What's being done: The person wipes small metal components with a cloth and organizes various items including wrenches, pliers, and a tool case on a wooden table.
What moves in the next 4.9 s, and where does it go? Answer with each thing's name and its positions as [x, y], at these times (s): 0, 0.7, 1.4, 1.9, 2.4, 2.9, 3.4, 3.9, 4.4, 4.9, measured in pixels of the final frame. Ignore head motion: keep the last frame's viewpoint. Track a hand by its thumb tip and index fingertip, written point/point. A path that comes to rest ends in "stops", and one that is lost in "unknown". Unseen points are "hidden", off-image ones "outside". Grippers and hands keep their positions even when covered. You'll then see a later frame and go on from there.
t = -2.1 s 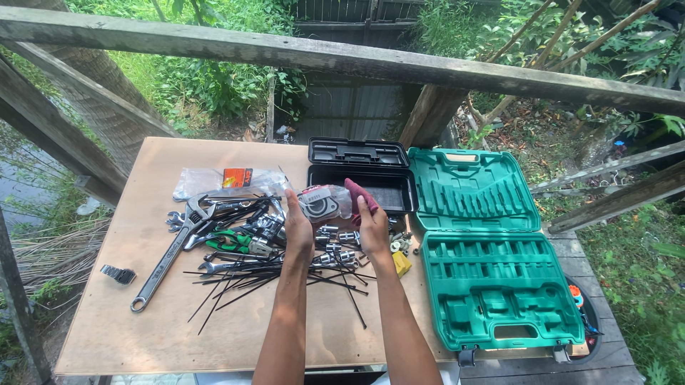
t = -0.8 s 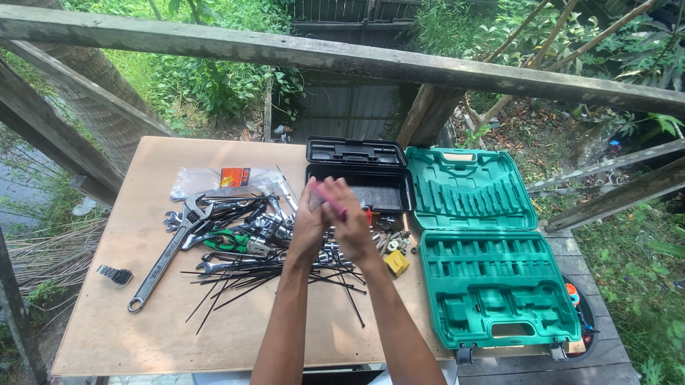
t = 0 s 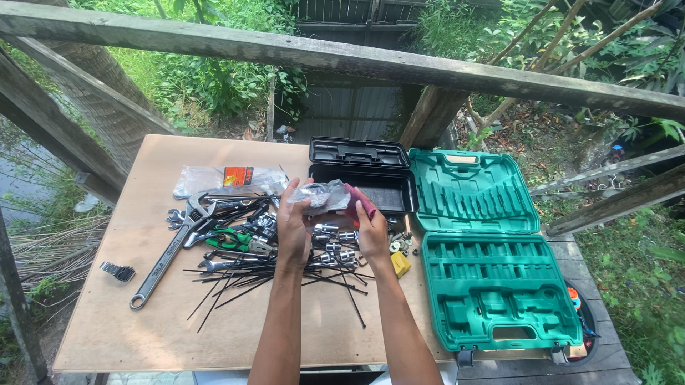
maroon cloth: [359, 203] [362, 202] [342, 200] [357, 206] [362, 211] [381, 198] [354, 191] [361, 188] [352, 190] [339, 192]
metal part in small clear plastic bag: [321, 198] [334, 205] [320, 206] [320, 196] [340, 203] [352, 189] [334, 191] [348, 187] [336, 183] [348, 190]
left hand: [306, 200]/[299, 179] [335, 209]/[338, 201] [335, 212]/[330, 194] [328, 206]/[320, 191] [327, 217]/[336, 182] [349, 192]/[339, 175] [348, 194]/[340, 172] [341, 186]/[342, 171] [337, 189]/[333, 169] [343, 194]/[336, 169]
right hand: [358, 200]/[350, 191] [350, 206]/[345, 198] [338, 205]/[334, 183] [355, 203]/[354, 189] [355, 198]/[349, 190] [384, 190]/[379, 176] [351, 196]/[351, 171] [357, 196]/[360, 170] [347, 197]/[351, 169] [338, 204]/[337, 177]

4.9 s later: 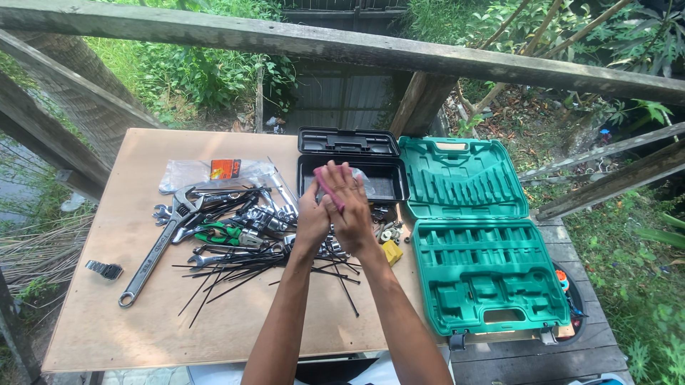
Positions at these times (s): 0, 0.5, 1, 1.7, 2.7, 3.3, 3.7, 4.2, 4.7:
maroon cloth: [329, 186] [325, 190] [322, 195] [336, 190] [324, 192] [340, 193] [369, 191] [347, 195] [356, 195]
metal part in small clear plastic bag: [338, 184] [337, 185] [334, 187] [318, 189] [322, 193] [313, 192] [326, 194] [322, 188] [319, 187]
left hand: [333, 187]/[326, 163] [331, 190]/[325, 165] [323, 194]/[319, 170] [312, 193]/[313, 177] [317, 192]/[316, 172] [306, 193]/[300, 178] [330, 208]/[323, 187] [328, 198]/[324, 179] [324, 201]/[316, 179]
right hand: [328, 198]/[326, 170] [326, 200]/[323, 172] [321, 202]/[316, 178] [330, 195]/[329, 170] [315, 200]/[311, 177] [338, 196]/[333, 177] [376, 186]/[367, 177] [346, 199]/[338, 176] [356, 200]/[352, 177]

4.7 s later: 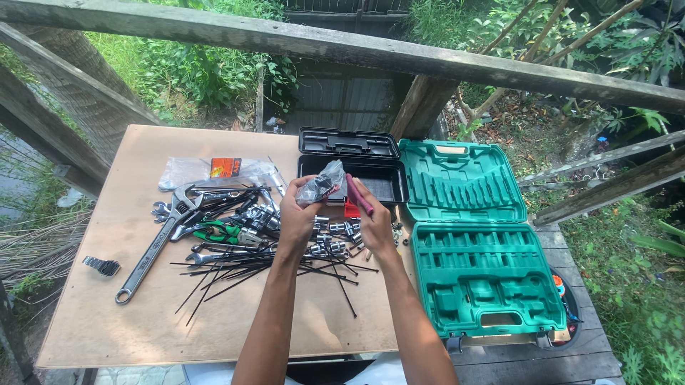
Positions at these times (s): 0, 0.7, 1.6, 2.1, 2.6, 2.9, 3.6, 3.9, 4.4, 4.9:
maroon cloth: [359, 195] [364, 199] [339, 197] [348, 213] [356, 211] [349, 203] [346, 200] [349, 197] [346, 182] [320, 192]
metal part in small clear plastic bag: [322, 185] [333, 188] [317, 192] [325, 188] [338, 195] [334, 205] [330, 201] [316, 197] [318, 189] [303, 192]
left hand: [327, 199]/[319, 178] [334, 198]/[312, 176] [324, 203]/[310, 178] [329, 202]/[308, 174] [345, 212]/[335, 187] [326, 197]/[339, 203] [317, 196]/[323, 194] [297, 196]/[304, 192] [315, 202]/[309, 192] [312, 189]/[319, 183]
right hand: [358, 200]/[355, 176] [372, 194]/[370, 177] [340, 201]/[330, 182] [356, 191]/[340, 194] [349, 196]/[343, 193] [339, 207]/[338, 185] [363, 189]/[347, 177] [374, 190]/[351, 186] [348, 194]/[346, 168] [326, 206]/[315, 179]

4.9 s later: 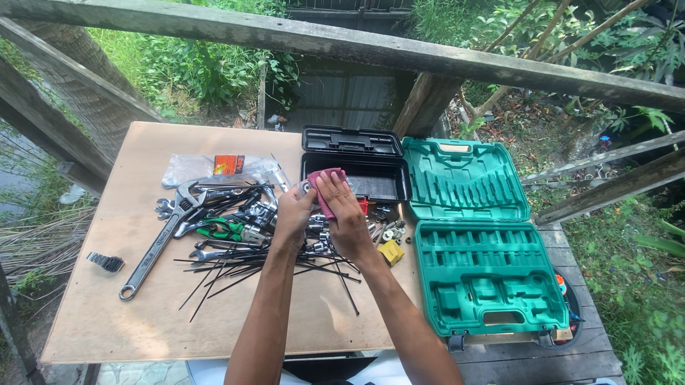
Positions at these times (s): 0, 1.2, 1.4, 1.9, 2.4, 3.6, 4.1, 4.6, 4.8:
maroon cloth: [324, 189] [339, 182] [336, 183] [368, 171] [341, 175] [241, 212] [240, 225] [232, 225] [232, 225]
metal part in small clear plastic bag: [307, 189] [321, 187] [319, 187] [330, 189] [322, 187] [179, 206] [198, 200] [288, 177] [327, 175]
left hand: [316, 186]/[322, 180] [308, 180]/[318, 166] [306, 178]/[316, 164] [333, 191]/[318, 175] [339, 194]/[322, 165] [183, 204]/[168, 193] [194, 203]/[185, 192] [283, 182]/[279, 169] [317, 180]/[318, 180]
right hand: [330, 203]/[319, 176] [338, 195]/[330, 167] [342, 195]/[330, 169] [370, 181]/[373, 156] [343, 185]/[336, 167] [236, 205]/[232, 195] [242, 213]/[238, 196] [300, 181]/[303, 165] [337, 176]/[343, 157]

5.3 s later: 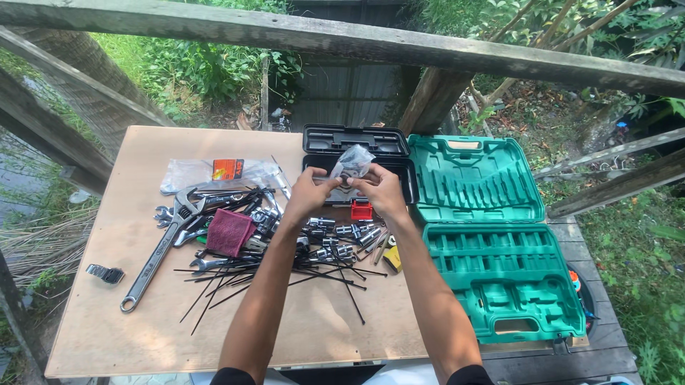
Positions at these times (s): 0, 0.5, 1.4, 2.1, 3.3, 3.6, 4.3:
metal part in small clear plastic bag: [350, 167] [333, 167] [322, 168] [322, 178] stops
left hand: [340, 179]/[325, 173] [331, 162]/[325, 157] [317, 182]/[312, 180] [312, 186]/[304, 175] [195, 235]/[187, 220] [189, 223]/[184, 213] [211, 228]/[201, 224]
right hand: [351, 180]/[354, 168] [339, 182]/[336, 165] [321, 181]/[325, 175] [327, 183]/[327, 177] [202, 225]/[192, 217] [200, 218]/[188, 204] [228, 236]/[233, 220]

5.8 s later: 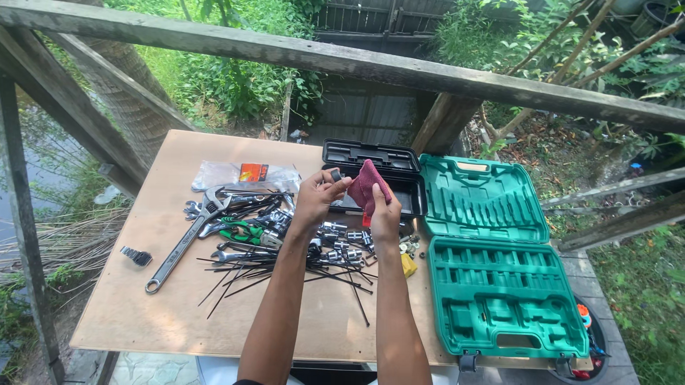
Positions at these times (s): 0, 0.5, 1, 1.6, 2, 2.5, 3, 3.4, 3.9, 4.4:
maroon cloth: [367, 187] [366, 193] [377, 192] [381, 188] [380, 201] [369, 205] [360, 201] [373, 201] [371, 183] [366, 188]
small black tape roll: [335, 175] [348, 187] [345, 192] [352, 185] [360, 184] [347, 183] [342, 185] [350, 183] [356, 178] [356, 185]
left hand: [349, 179]/[337, 185] [353, 193]/[352, 182] [358, 187]/[355, 173] [361, 186]/[356, 178] [363, 184]/[366, 186] [364, 194]/[353, 190] [361, 190]/[348, 190] [346, 189]/[355, 191] [357, 183]/[354, 173] [358, 191]/[356, 179]
right hand: [376, 185]/[368, 174] [373, 188]/[363, 177] [388, 188]/[379, 182] [395, 187]/[389, 178] [382, 193]/[380, 185] [370, 200]/[376, 192] [367, 203]/[379, 177] [378, 197]/[376, 182] [374, 185]/[365, 167] [371, 193]/[361, 174]

